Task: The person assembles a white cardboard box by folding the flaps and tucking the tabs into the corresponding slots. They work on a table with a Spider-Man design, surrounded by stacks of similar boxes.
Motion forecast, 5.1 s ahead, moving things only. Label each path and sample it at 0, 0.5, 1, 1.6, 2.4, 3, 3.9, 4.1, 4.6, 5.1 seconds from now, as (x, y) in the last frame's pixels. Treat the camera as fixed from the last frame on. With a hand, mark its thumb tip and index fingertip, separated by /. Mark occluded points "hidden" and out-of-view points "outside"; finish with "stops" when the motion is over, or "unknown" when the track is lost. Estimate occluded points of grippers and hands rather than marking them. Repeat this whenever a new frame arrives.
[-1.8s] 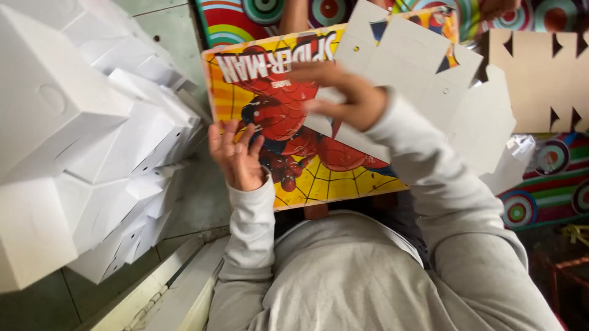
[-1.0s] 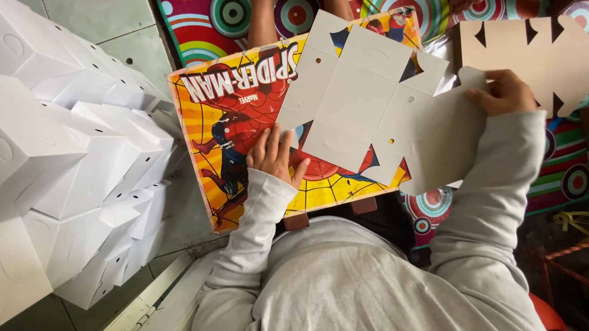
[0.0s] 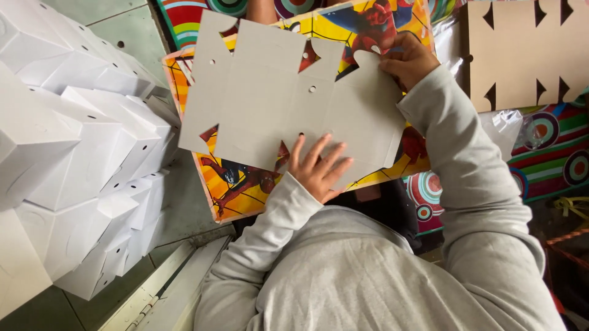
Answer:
white die-cut cardboard box blank: (290, 103) (295, 98) (329, 100) (318, 89) stops
left hand: (347, 183)/(351, 159) (290, 161)/(298, 151) (271, 143)/(290, 138) (293, 162)/(308, 156) (315, 178)/(310, 168) (314, 178)/(310, 166) (307, 174)/(303, 177) (307, 173)/(302, 174) (322, 175)/(295, 148) (297, 181)/(275, 136)
right hand: (380, 63)/(385, 48) (388, 104)/(383, 89) (407, 100)/(419, 103) (344, 173)/(341, 167) (336, 173)/(341, 163) (337, 173)/(341, 163) (342, 171)/(343, 170) (333, 168)/(346, 169) (328, 172)/(340, 164) (349, 170)/(364, 152)

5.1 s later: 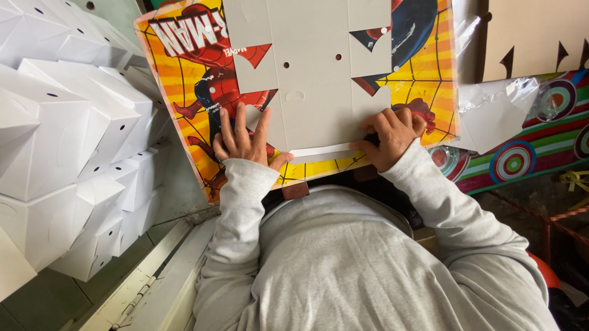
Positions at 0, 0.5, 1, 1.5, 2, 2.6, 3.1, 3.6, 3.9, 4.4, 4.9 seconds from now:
white die-cut cardboard box blank: (312, 58) (310, 54) (313, 84) (331, 62) (306, 118) (303, 91) (299, 90) (299, 88) (299, 87) (298, 87) (311, 120)
left hand: (293, 159)/(267, 111) (337, 159)/(327, 156) (343, 202)/(334, 199) (249, 221)/(234, 212) (266, 149)/(279, 140) (251, 157)/(268, 168) (266, 156)/(254, 127) (267, 152)/(254, 123) (266, 150)/(255, 123) (260, 156)/(255, 139) (288, 184)/(292, 152)
right hand: (349, 147)/(365, 127) (352, 186)/(354, 130) (380, 130)/(364, 134) (437, 73)/(452, 59) (369, 181)/(349, 178) (354, 130)/(360, 91) (331, 152)/(330, 145) (315, 200)/(298, 163) (309, 195)/(290, 164) (356, 168)/(365, 128) (382, 188)/(368, 187)

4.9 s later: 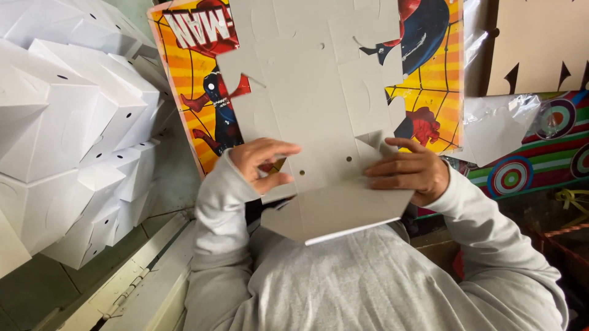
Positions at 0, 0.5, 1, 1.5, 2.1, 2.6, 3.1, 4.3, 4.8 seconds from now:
white die-cut cardboard box blank: (318, 120) (312, 76) (314, 85) (302, 79) (307, 80) (309, 76) (310, 70) (325, 29) (359, 9)
left hand: (291, 181)/(297, 150) (185, 138)/(268, 124) (261, 147)/(263, 146) (284, 149)/(256, 116) (299, 163)/(267, 107) (311, 159)/(271, 92) (279, 109)/(237, 67) (185, 129)/(191, 79) (272, 82)/(234, 23)
right hand: (384, 192)/(370, 190) (354, 75)/(365, 68) (364, 145)/(364, 144) (330, 188)/(316, 135) (348, 171)/(341, 134) (316, 184)/(304, 147) (327, 93)/(337, 28) unknown

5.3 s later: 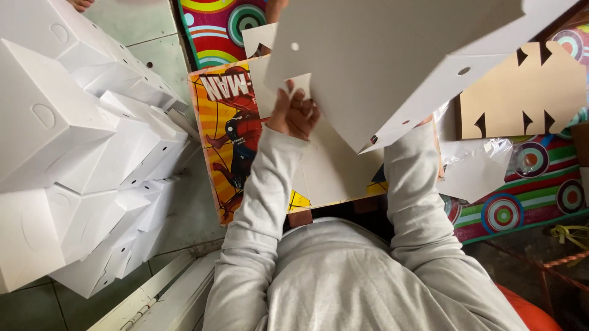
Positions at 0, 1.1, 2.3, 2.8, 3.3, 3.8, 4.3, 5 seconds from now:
white die-cut cardboard box blank: (387, 55) (320, 150) (319, 133) (321, 130) (320, 131) (318, 125) (330, 113) (364, 92)
left hand: (276, 89)/(292, 88) (322, 206)/(324, 198) (316, 185)/(302, 151) (340, 197)/(327, 152) (328, 204)/(307, 149) (250, 170)/(241, 141) (293, 154)/(307, 146) (299, 106)/(324, 100)

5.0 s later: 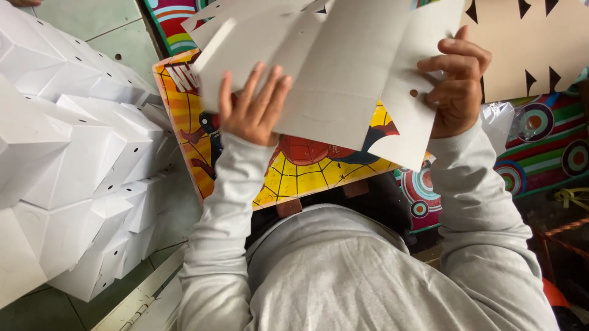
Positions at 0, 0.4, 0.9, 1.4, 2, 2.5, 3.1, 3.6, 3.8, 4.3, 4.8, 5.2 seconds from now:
white die-cut cardboard box blank: (331, 69) (279, 109) (282, 109) (281, 110) (279, 111) (278, 110) (295, 121) (294, 116) (292, 115) (291, 113) (294, 115) (298, 109)
left hand: (265, 90)/(288, 81) (276, 158)/(285, 144) (284, 164)/(292, 147) (301, 174)/(301, 152) (305, 179)/(298, 150) (286, 182)/(276, 145) (299, 182)/(299, 162) (299, 163)/(299, 141) (299, 158)/(287, 121) (324, 159)/(315, 132) (293, 160)/(295, 123) (278, 193)/(259, 143)
right hand: (407, 85)/(431, 99) (362, 138)/(357, 135) (370, 150)/(358, 144) (343, 141)/(366, 98) (360, 142)/(384, 93) (312, 199)/(305, 156) (333, 196)/(329, 173) (346, 155)/(344, 140) (341, 143)/(336, 126) (333, 159)/(323, 157) (333, 154)/(331, 148) (342, 141)/(341, 124)

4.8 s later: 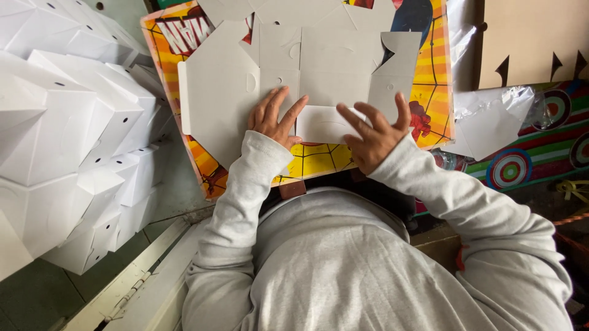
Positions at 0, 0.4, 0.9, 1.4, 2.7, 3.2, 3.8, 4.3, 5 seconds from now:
white die-cut cardboard box blank: (304, 90) (311, 84) (344, 71) (341, 64) (338, 67) (347, 56) (346, 52) (344, 53) (372, 55)
left hand: (299, 139)/(305, 99) (284, 175)/(267, 120) (309, 149)/(316, 133) (321, 111)/(311, 75) (246, 142)/(266, 120) (260, 134)/(269, 131) (271, 118)/(249, 104) (285, 121)/(251, 95) (237, 56)/(227, 40)
right hand: (344, 136)/(343, 130) (357, 123)/(357, 103) (383, 96)/(389, 99) (331, 116)/(343, 114) (343, 104)/(343, 75) (305, 136)/(302, 125) (300, 111)/(304, 109) (300, 128)/(289, 116) (359, 110)/(343, 94)

